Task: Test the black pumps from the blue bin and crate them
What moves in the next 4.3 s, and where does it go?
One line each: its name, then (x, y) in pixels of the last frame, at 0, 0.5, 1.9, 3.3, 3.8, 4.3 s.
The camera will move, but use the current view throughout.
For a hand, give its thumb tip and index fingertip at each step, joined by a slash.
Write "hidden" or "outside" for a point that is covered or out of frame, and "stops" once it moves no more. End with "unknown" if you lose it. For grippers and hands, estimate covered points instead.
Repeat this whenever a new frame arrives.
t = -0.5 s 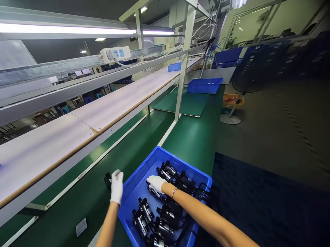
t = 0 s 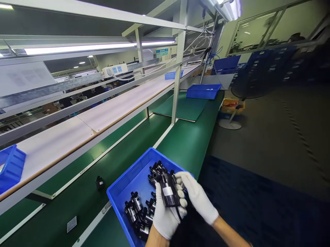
black pump with cable: (168, 191) (189, 214) (201, 237) (200, 245) (203, 245) (202, 242)
left hand: (157, 180)/(178, 187) (210, 234)/(194, 204) outside/(189, 208) outside/(187, 213) outside/(189, 214) outside/(189, 215)
right hand: (175, 177)/(169, 181) (245, 245)/(216, 220) outside outside outside outside

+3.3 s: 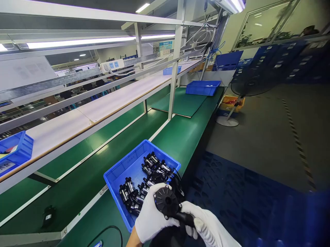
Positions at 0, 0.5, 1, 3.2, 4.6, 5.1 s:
black pump with cable: (167, 202) (175, 204) (173, 205) (110, 133) (87, 175) (87, 175)
black pump with cable: (130, 186) (130, 186) (130, 186) (130, 186) (126, 175) (153, 190)
left hand: (182, 231)/(165, 187) (186, 229)/(167, 187) (182, 227)/(168, 188) (104, 168)/(104, 165) (128, 171)/(129, 171) (138, 182)/(162, 184)
right hand: (193, 218)/(181, 227) (197, 219)/(182, 224) (194, 218)/(185, 228) (133, 136)/(135, 126) (125, 173)/(126, 171) unknown

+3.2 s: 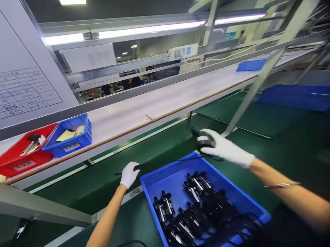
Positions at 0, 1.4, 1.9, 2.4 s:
black pump with cable: (204, 141) (148, 187) stops
black pump with cable: (168, 204) (171, 192) outside outside
left hand: (141, 170)/(140, 166) (176, 188)/(174, 187) (228, 234)/outside outside
right hand: (198, 146)/(198, 132) (169, 188)/(169, 185) unknown

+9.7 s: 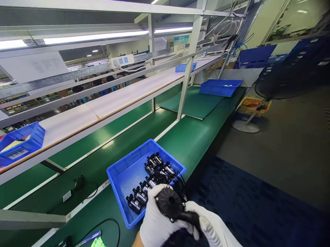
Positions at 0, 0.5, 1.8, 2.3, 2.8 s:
black pump with cable: (171, 204) (173, 202) (157, 192) (196, 151) (152, 95)
left hand: (191, 226)/(164, 188) (191, 223)/(173, 198) (152, 185)/(167, 188) unknown
right hand: (196, 212)/(185, 226) (190, 212)/(184, 222) (173, 206)/(177, 174) (194, 174)/(193, 130) (194, 94)/(192, 93)

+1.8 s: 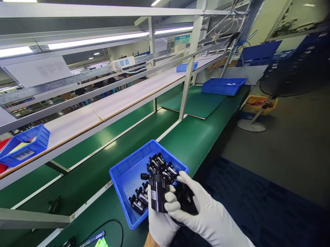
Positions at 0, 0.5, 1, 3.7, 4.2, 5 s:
black pump with cable: (159, 192) (198, 151) (152, 96) (114, 163) stops
black pump with cable: hidden hidden hidden (168, 202) (167, 179) (175, 193)
right hand: (176, 206)/(179, 174) (195, 173)/(193, 130) (195, 94)/(193, 93) unknown

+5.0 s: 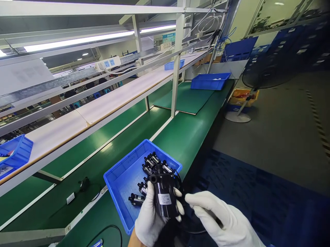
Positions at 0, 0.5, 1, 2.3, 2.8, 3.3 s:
black pump with cable: (165, 196) (170, 205) (168, 197) (167, 206) (170, 203) (175, 195)
left hand: (148, 177)/(181, 193) (153, 182)/(185, 207) (176, 211)/(162, 185) (180, 228)/(152, 194) (182, 218)/(156, 191) (143, 197)/(148, 184)
right hand: (193, 203)/(186, 202) (199, 214)/(193, 232) (199, 212)/(185, 213) (202, 221)/(179, 220) (200, 215)/(178, 215) (187, 181)/(179, 183)

